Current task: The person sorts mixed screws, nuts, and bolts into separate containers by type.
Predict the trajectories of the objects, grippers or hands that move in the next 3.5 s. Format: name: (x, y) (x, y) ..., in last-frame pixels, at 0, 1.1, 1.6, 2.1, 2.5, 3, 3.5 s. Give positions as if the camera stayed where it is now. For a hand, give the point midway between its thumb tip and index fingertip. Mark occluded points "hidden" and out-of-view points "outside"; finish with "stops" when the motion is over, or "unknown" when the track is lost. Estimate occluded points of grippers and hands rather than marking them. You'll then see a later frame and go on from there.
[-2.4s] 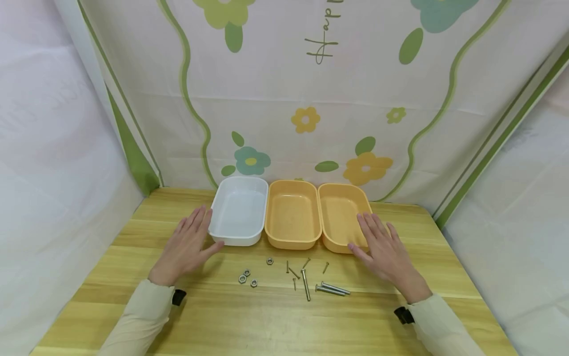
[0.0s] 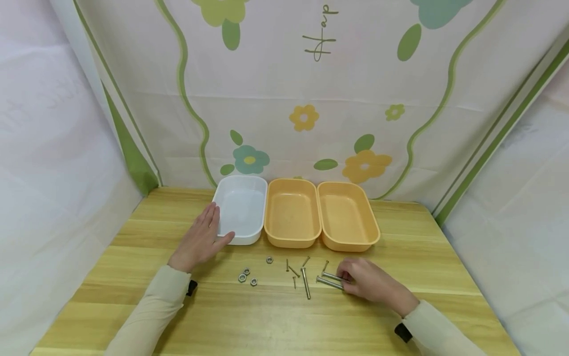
long silver bolt: (336, 278) (335, 265) (314, 249) (279, 233) (254, 221) (251, 209) (251, 209)
right hand: (342, 285) (342, 270) (323, 253) (286, 233) (264, 222) (247, 213) (263, 210)

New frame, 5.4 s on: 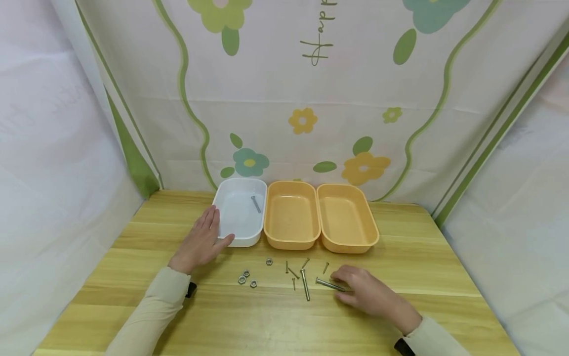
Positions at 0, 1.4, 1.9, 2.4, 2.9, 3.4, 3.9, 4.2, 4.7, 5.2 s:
long silver bolt: (330, 285) (327, 280) (317, 266) (295, 252) (271, 240) (257, 226) (248, 219) (253, 206) stops
right hand: (333, 290) (334, 285) (325, 271) (304, 257) (278, 243) (262, 229) (251, 223) (246, 211) (261, 211) (288, 230)

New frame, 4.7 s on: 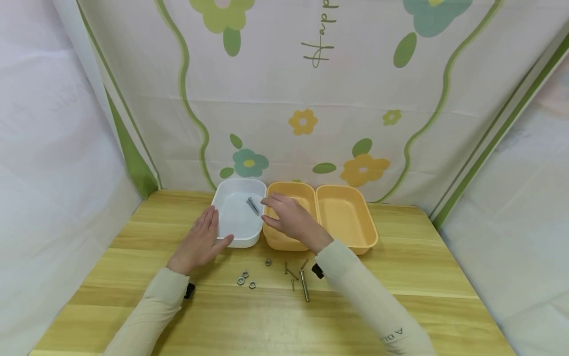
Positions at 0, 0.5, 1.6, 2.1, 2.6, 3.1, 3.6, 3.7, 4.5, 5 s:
long silver bolt: (304, 285) (304, 285) (304, 285) (304, 285) (313, 284) (318, 277) (308, 265) (305, 262) (270, 239) (251, 226)
right hand: (261, 211) (288, 231) (307, 286) (304, 290) (316, 289) (320, 282) (311, 269) (308, 266) (272, 241) (255, 227)

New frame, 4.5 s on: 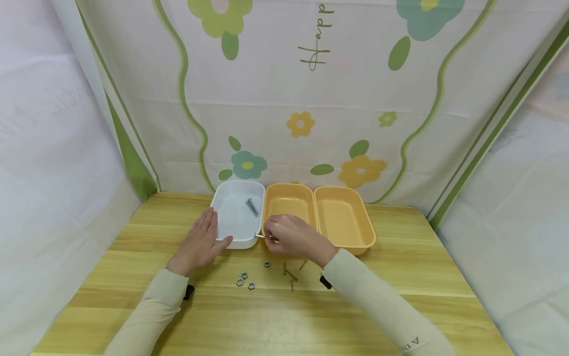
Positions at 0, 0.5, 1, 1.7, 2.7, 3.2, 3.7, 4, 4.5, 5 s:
long silver bolt: (268, 237) (249, 225) (251, 209) stops
right hand: (271, 242) (254, 228) (246, 209) (277, 212) (307, 226) unknown

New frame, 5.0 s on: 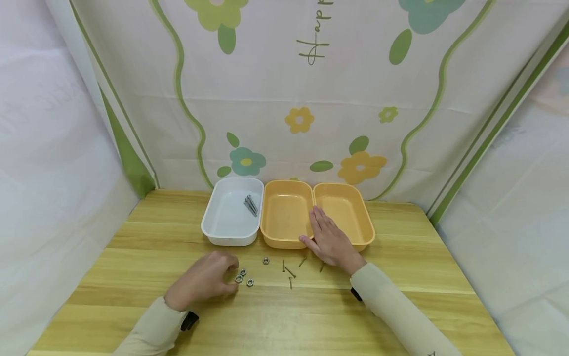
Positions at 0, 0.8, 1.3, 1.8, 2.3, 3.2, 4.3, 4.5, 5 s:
silver hex nut: (238, 279) (239, 279) (242, 275) (249, 256) (261, 235) hidden (271, 211) stops
left hand: (234, 283) (236, 284) (239, 281) (246, 262) (260, 239) (280, 216) (257, 233) (255, 242) (246, 259)

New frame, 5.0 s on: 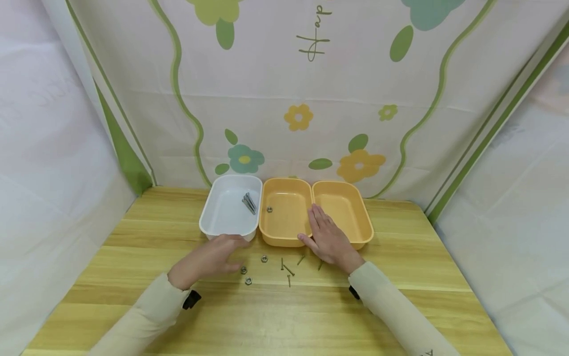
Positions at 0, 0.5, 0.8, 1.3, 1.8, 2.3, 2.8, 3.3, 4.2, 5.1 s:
silver hex nut: (244, 270) (244, 270) (244, 270) (244, 273) (248, 271) (256, 255) (267, 234) (272, 218) (289, 208) (289, 208)
left hand: (244, 258) (241, 273) (241, 274) (240, 278) (244, 276) (254, 261) (264, 239) (272, 222) (272, 211) (256, 243)

